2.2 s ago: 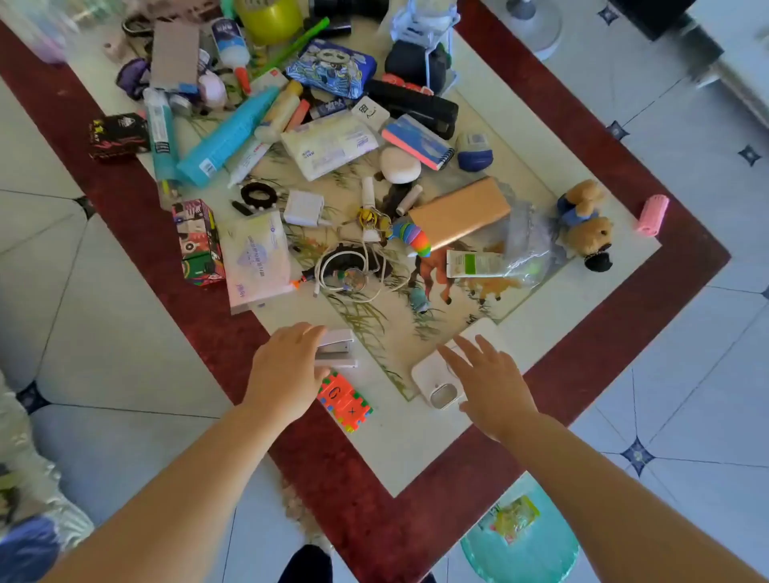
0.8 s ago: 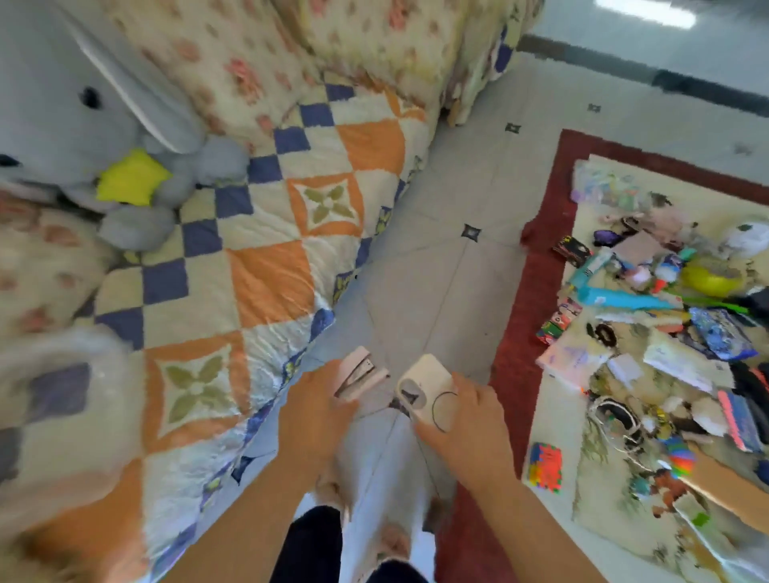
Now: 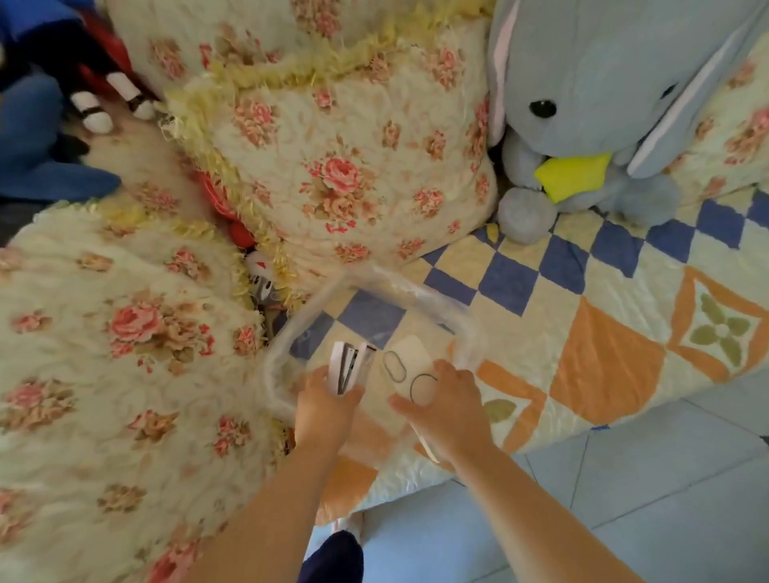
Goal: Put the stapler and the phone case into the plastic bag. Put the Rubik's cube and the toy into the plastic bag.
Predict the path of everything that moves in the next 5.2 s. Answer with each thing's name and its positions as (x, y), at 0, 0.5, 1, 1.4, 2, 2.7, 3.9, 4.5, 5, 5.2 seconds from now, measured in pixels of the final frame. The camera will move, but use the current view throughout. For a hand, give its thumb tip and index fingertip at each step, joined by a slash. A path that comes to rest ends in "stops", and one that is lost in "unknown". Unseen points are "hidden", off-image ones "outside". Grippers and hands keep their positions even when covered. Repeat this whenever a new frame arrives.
white stapler: (348, 367) (336, 349) stops
white phone case: (412, 371) (378, 353) stops
colorful puzzle cube: outside outside outside outside outside outside outside (353, 412) (360, 355) (377, 347)
green and white tube: outside outside outside outside outside outside outside (406, 377) (390, 318) (392, 318)
left hand: (358, 382)/(333, 367) (341, 355)/(329, 350) (428, 370)/(426, 341) outside outside outside outside (372, 415)/(342, 353) (370, 377)/(364, 319) (377, 369)/(364, 319)
right hand: (391, 395)/(430, 368) (366, 345)/(399, 344) (448, 389)/(457, 361) outside outside outside outside (428, 371)/(421, 373) (404, 341)/(397, 325) (411, 361)/(401, 346)

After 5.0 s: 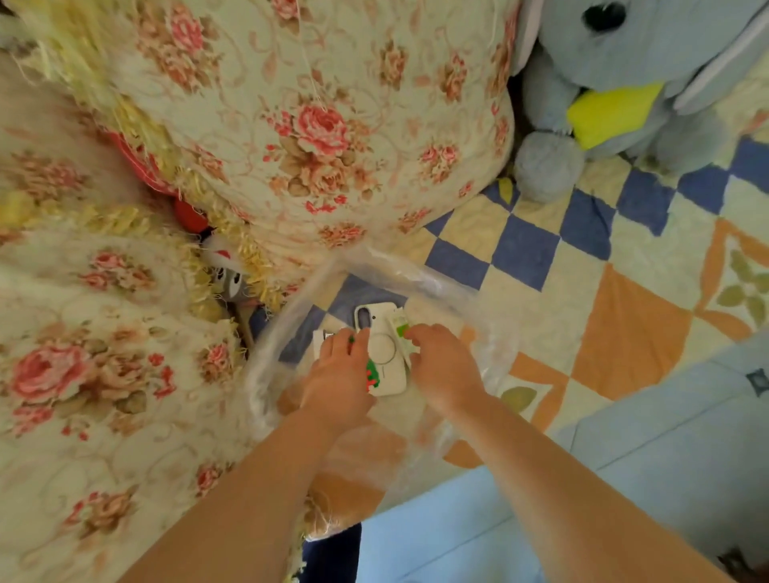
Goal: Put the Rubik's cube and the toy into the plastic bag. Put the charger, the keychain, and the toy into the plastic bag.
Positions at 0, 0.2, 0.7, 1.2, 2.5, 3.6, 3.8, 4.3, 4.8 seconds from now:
colorful puzzle cube: (367, 374) (388, 363) (486, 440) hidden hidden hidden hidden hidden hidden
green and white tube: (402, 329) (409, 335) (502, 408) hidden hidden hidden hidden hidden hidden
left hand: (378, 391)/(363, 320) (386, 382)/(364, 320) (634, 543)/(625, 473) outside outside outside outside outside outside
right hand: (417, 348)/(406, 325) (431, 376)/(415, 356) outside/(719, 571) outside outside outside outside outside outside

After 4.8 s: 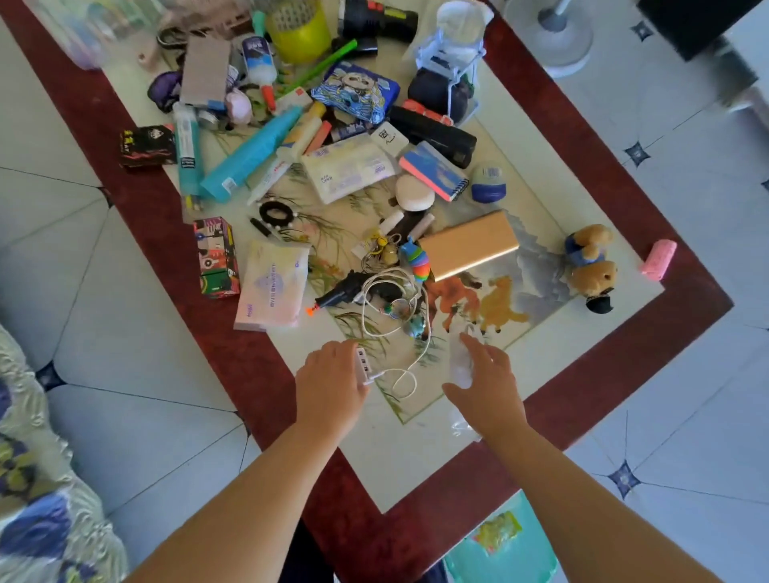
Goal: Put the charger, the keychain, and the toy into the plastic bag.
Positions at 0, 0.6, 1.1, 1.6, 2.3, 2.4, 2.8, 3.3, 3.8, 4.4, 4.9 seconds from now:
clear plastic packet: (461, 367) (459, 337) (470, 345) (489, 372) (455, 351) (450, 343) (418, 304) (418, 294) (434, 322) outside hidden
white charger with cable: (361, 365) (349, 360) (341, 356) (345, 360) (352, 367) (355, 364) (350, 359) (349, 362) (356, 350) stops
metal keychain trinket: (390, 305) (402, 299) (413, 294) (385, 334) (364, 345) (364, 333) (357, 307) (345, 326) (341, 320) outside outside
rainbow keychain: (415, 260) (415, 260) (415, 260) (414, 307) (395, 324) (397, 323) (393, 317) (388, 314) (403, 315) (420, 319) (420, 319)
left hand: (370, 379)/(352, 346) (410, 295)/(399, 288) (410, 295)/(406, 296) (378, 313)/(383, 324) (358, 318)/(363, 328) (352, 308)/(355, 319) (337, 286)/(337, 293) (335, 299)/(340, 315) (325, 302)/(332, 314) outside outside
right hand: (444, 382)/(464, 331) (445, 360)/(467, 315) (453, 370)/(475, 321) (460, 385)/(483, 324) (431, 370)/(456, 293) (432, 354)/(436, 291) (389, 328)/(391, 306) (396, 313)/(393, 309) (404, 324)/(400, 311) outside outside

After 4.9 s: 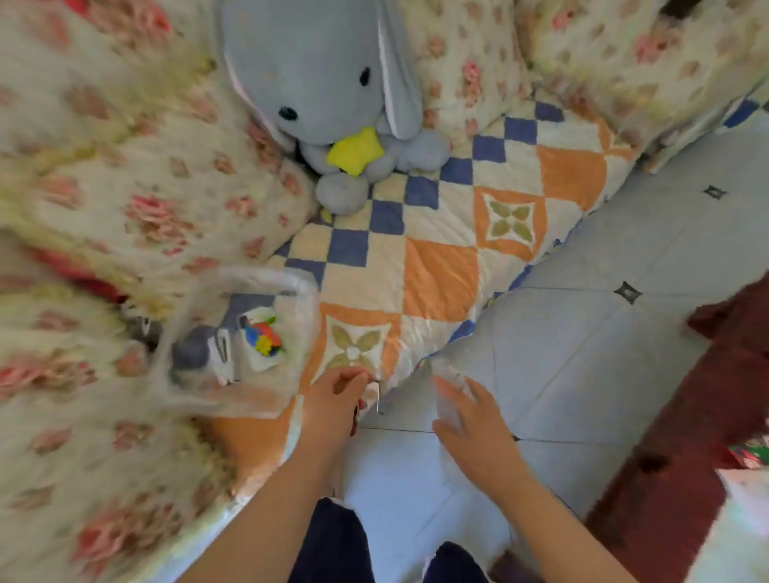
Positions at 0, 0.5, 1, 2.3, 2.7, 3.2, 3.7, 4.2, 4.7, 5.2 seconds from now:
clear plastic packet: (448, 403) (253, 329) (262, 308) hidden hidden hidden hidden hidden hidden hidden
white charger with cable: outside outside outside outside outside outside outside outside (322, 430) (151, 343)
metal keychain trinket: (368, 396) (206, 333) (205, 333) hidden hidden hidden hidden hidden hidden hidden
rainbow keychain: outside outside outside outside outside outside outside outside (426, 438) (232, 324)
left hand: (360, 376)/(370, 376) (194, 318)/(203, 313) (218, 334)/(226, 329) outside outside outside outside outside (347, 429)/(322, 409) (166, 340)/(148, 338)
right hand: (434, 416)/(429, 370) (239, 342)/(240, 317) (255, 314)/(257, 298) outside outside outside outside outside (436, 425)/(432, 429) (232, 313)/(238, 320)

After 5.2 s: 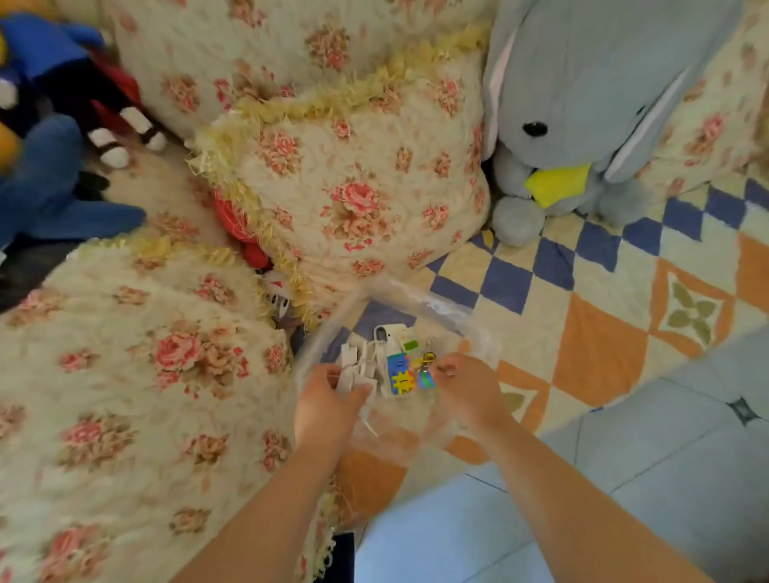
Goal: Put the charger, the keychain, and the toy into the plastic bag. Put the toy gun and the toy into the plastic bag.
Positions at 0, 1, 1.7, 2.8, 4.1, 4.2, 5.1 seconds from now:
white charger with cable: (357, 385) (381, 380) stops
rainbow keychain: (425, 374) (416, 336) stops
black toy revolver: outside outside outside outside (612, 579) (528, 519) (363, 342)
small teal toy: outside outside outside outside outside (608, 567) (417, 342)
left hand: (365, 379)/(344, 369) (491, 436)/(481, 412) outside outside outside/(574, 530) (516, 540)/(498, 489) (377, 365)/(355, 348)
right hand: (436, 365)/(433, 371) (581, 479)/(570, 453) outside outside outside (609, 573)/(594, 541) (445, 384)/(439, 372)

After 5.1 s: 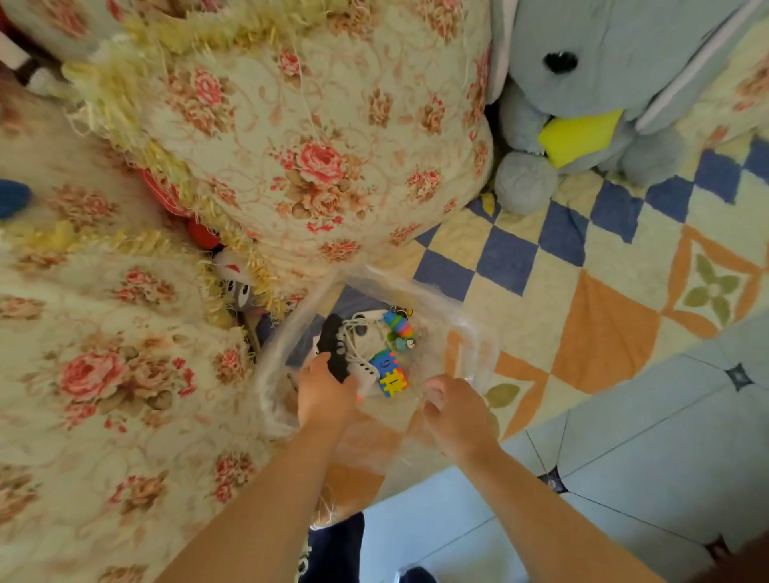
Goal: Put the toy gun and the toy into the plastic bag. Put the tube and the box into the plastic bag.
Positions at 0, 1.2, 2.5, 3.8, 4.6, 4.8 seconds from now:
black toy revolver: (333, 346) hidden hidden (298, 363) stops
slim white tube: outside outside outside outside (345, 358) (353, 361)
small clear box: outside outside outside outside (410, 362) hidden
left hand: (350, 372)/(326, 349) outside outside outside (349, 379)/(329, 350) (359, 364)/(344, 341)
right hand: (429, 396)/(424, 379) outside outside outside (412, 374)/(419, 351) (427, 402)/(420, 383)

